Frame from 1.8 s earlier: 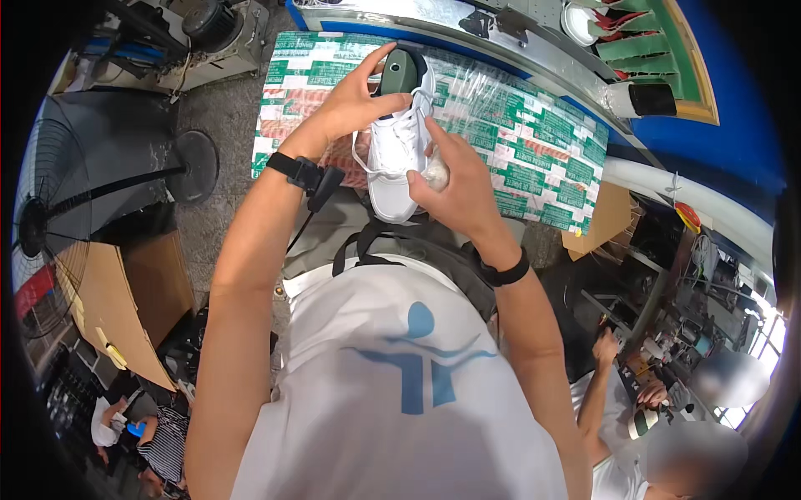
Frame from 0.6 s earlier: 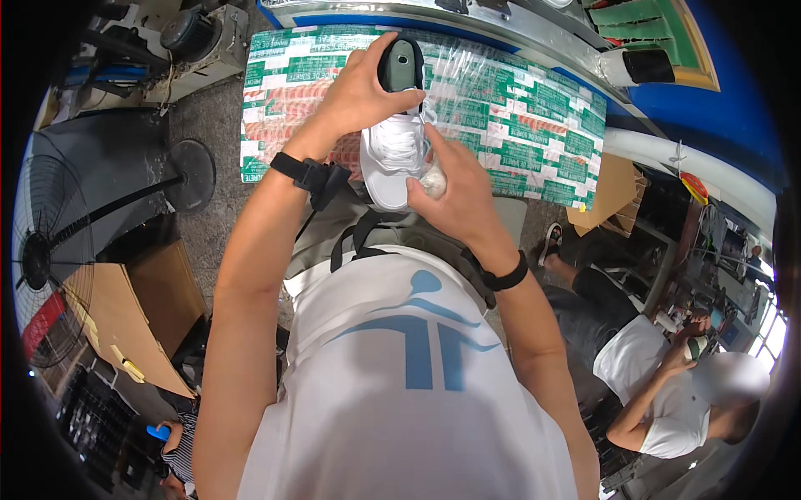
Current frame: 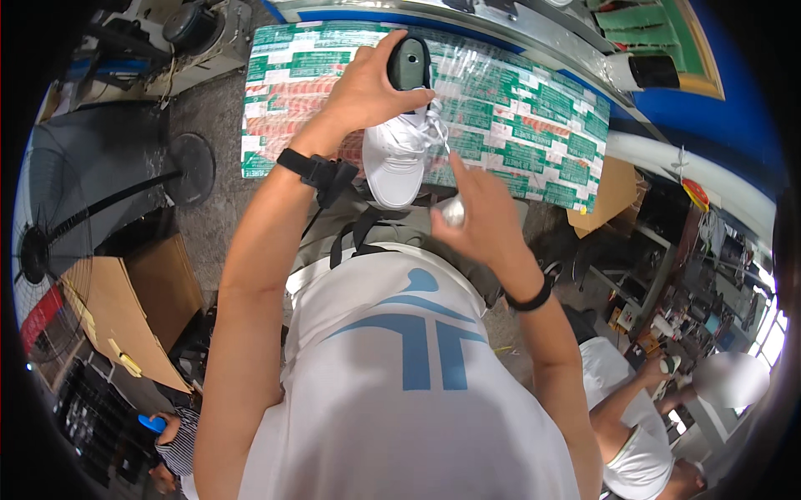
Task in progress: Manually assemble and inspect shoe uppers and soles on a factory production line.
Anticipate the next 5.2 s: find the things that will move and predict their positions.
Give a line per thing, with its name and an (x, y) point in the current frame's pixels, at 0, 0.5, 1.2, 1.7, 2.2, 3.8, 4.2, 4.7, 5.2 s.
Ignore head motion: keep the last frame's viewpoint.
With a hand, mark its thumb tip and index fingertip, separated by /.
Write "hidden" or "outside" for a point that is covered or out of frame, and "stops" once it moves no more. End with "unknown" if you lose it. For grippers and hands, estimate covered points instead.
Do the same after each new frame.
white sneaker on green last: (400, 122) (401, 124) (404, 121) (342, 107) outside hidden hidden hidden hidden
white sneaker on green last: outside outside outside outside outside (407, 135) (366, 129) (370, 109) (371, 110)
lace hook tool with white wrapped handle: (453, 209) (401, 188) (498, 152) (507, 130) (496, 133) (496, 126) (487, 144) (366, 181) (381, 188)
left hand: (424, 95)/(399, 33) (423, 110)/(406, 37) (433, 139)/(375, 80) (337, 113)/(321, 98) outside (370, 153)/(349, 117) (366, 141)/(342, 96) (374, 157)/(352, 113) (382, 164)/(364, 121)
right hand: (437, 215)/(452, 152) (386, 190)/(403, 130) (480, 152)/(513, 120) (496, 122)/(535, 102) (487, 125)/(526, 103) (487, 121)/(525, 99) (468, 144)/(494, 113) (356, 184)/(361, 123) (360, 200)/(359, 144)

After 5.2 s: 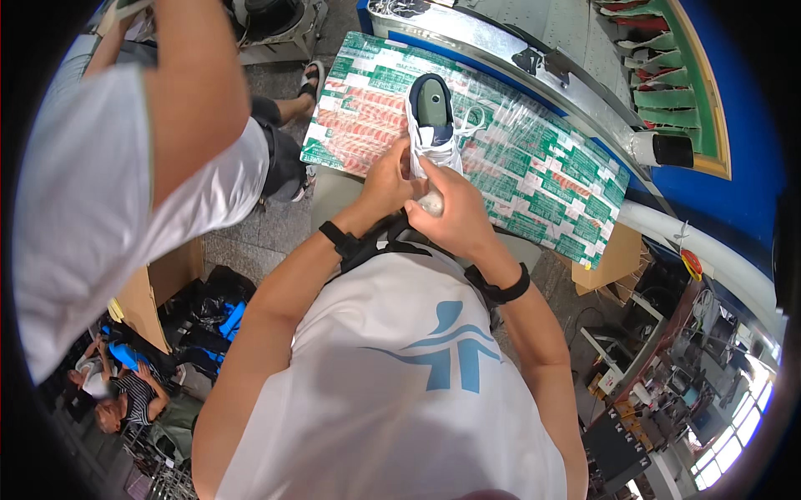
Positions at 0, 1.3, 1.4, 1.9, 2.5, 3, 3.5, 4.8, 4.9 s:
white sneaker on green last: (433, 135) (456, 161) (465, 159) (480, 164) (491, 158) (474, 167) (475, 167) (469, 164) (469, 164)
lace hook tool with white wrapped handle: (431, 201) (498, 248) (516, 253) (504, 227) (441, 225) (457, 250) (503, 211) (509, 263) (513, 278)
left hand: (427, 184)/(421, 143) (424, 139)/(426, 117) (444, 135)/(447, 121) (441, 116)/(441, 113) (487, 117)/(471, 103) (445, 109)/(429, 110) (440, 203)/(426, 202) (488, 141)/(505, 118) (489, 142)/(506, 119)
right hand: (411, 207)/(421, 160) (486, 263)/(471, 224) (510, 262)/(491, 223) (510, 206)/(481, 185) (431, 237)/(439, 207) (443, 257)/(450, 206) (483, 209)/(508, 172) (493, 265)/(511, 209) (496, 280)/(516, 224)

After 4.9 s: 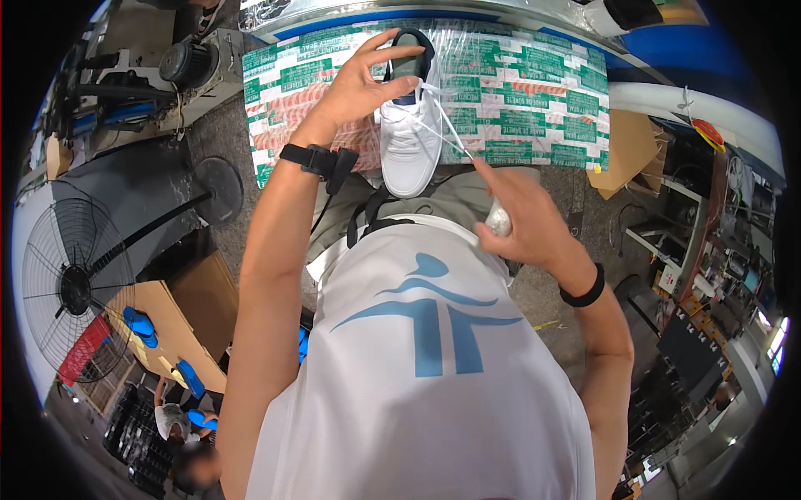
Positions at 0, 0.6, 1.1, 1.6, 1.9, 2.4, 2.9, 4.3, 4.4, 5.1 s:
white sneaker on green last: (409, 116) (411, 118) (412, 118) (417, 115) (417, 117) (413, 111) (386, 111) outside stops
white sneaker on green last: hidden hidden hidden hidden hidden hidden outside outside outside (374, 86)
lace hook tool with white wrapped handle: (498, 219) (448, 161) (457, 216) (412, 176) (413, 183) (449, 199) (502, 113) (495, 132) (496, 129) (492, 111)
left hand: (417, 85)/(423, 53) (425, 86)/(431, 54) (432, 87)/(436, 53) (428, 94)/(436, 55) (426, 94)/(437, 58) (427, 86)/(391, 27) (384, 115)/(371, 89) outside outside (397, 101)/(350, 68)
right hand: (483, 227)/(478, 158) (426, 167)/(441, 115) (440, 221)/(451, 160) (401, 173)/(407, 116) (394, 185)/(406, 127) (431, 211)/(436, 147) (490, 111)/(516, 76) (485, 133)/(508, 94) (485, 131)/(507, 93) (487, 110)/(508, 73)

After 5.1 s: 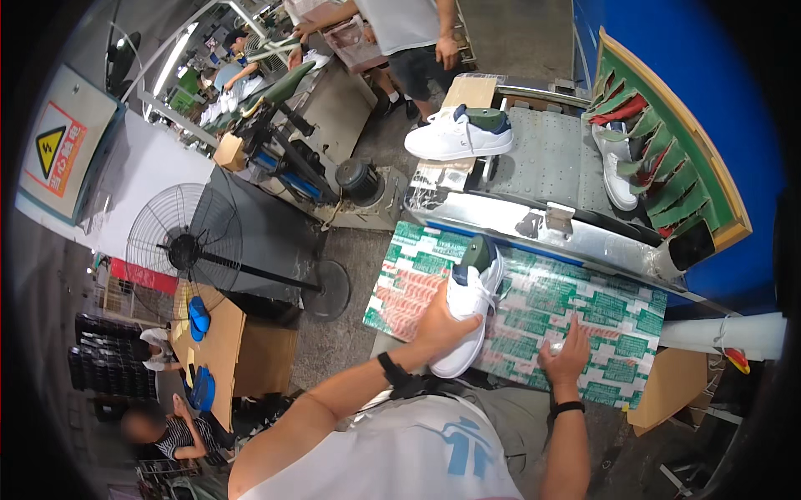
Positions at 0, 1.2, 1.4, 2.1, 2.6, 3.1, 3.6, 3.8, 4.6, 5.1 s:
white sneaker on green last: (467, 306) (465, 340) (466, 350) (471, 327) (478, 326) stops
lace hook tool with white wrapped handle: (554, 346) (518, 379) (504, 388) (469, 374) (429, 377) (489, 362) (486, 418) (489, 427) (490, 380) (465, 376)
left hand: (481, 320)/(463, 281) (480, 319)/(478, 318) (479, 316)/(476, 317) (486, 320)/(498, 267) (481, 314)/(499, 263) (498, 316)/(498, 262) (493, 306)/(494, 262) (494, 307)/(496, 263) (492, 306)/(493, 261) (495, 313)/(498, 266)
right hand: (552, 344)/(578, 316) (504, 377)/(526, 348) (492, 389)/(513, 356) (466, 368)/(476, 328) (417, 383)/(428, 349) (474, 362)/(500, 327) (473, 418)/(496, 377) (473, 428)/(494, 389) (478, 380)/(499, 341) (457, 376)/(474, 336)

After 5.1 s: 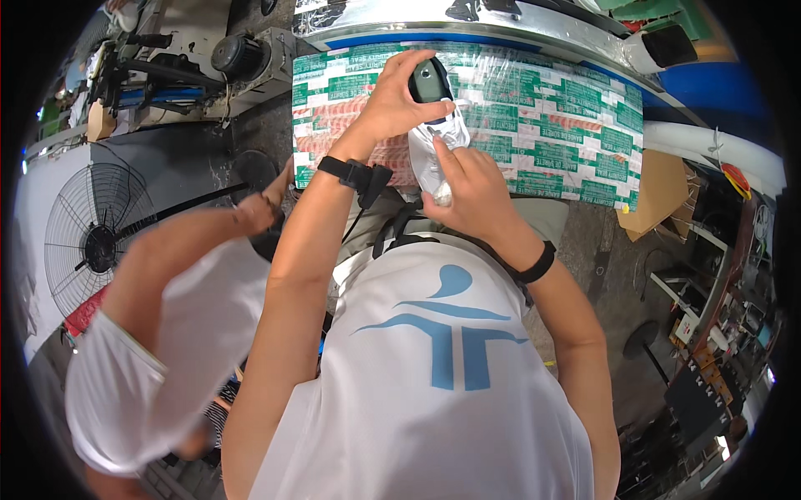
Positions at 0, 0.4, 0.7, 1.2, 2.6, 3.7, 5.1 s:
white sneaker on green last: (437, 130) (438, 134) (429, 121) (415, 133) outside outside hidden
white sneaker on green last: outside outside outside outside outside (427, 112) (411, 140)
lace hook tool with white wrapped handle: (442, 195) (458, 211) (430, 212) hidden (507, 150) (510, 144) (442, 197)
left hand: (450, 109)/(434, 55) (450, 111)/(434, 57) (442, 107)/(431, 51) (404, 121)/(394, 111) outside (440, 115)/(414, 78) (387, 91)/(387, 91)
right hand: (432, 198)/(436, 140) (431, 215)/(445, 160) (417, 216)/(424, 159) (444, 178)/(459, 138) (495, 147)/(506, 124) (501, 141)/(510, 126) (424, 206)/(431, 144)

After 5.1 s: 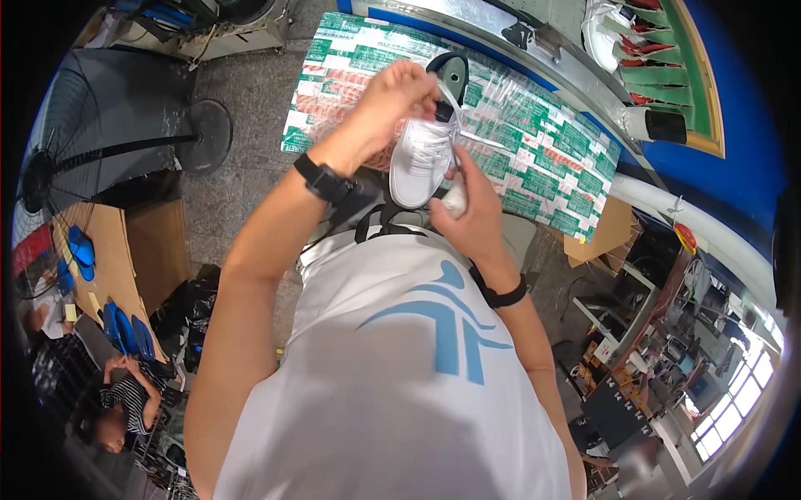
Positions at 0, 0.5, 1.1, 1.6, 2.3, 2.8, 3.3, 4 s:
lace hook tool with white wrapped handle: (454, 199) (412, 173) (442, 192) (476, 252) (470, 251) (460, 180) (445, 222) (436, 224)
left hand: (433, 82)/(431, 81) (443, 108)/(460, 66) (443, 115)/(463, 69) stops
right hand: (432, 202)/(459, 146) (403, 170)/(433, 123) (410, 201)/(422, 154) (455, 245)/(479, 200) (451, 256)/(468, 203) (438, 181)/(459, 140) (428, 225)/(453, 169) (414, 226)/(435, 170)

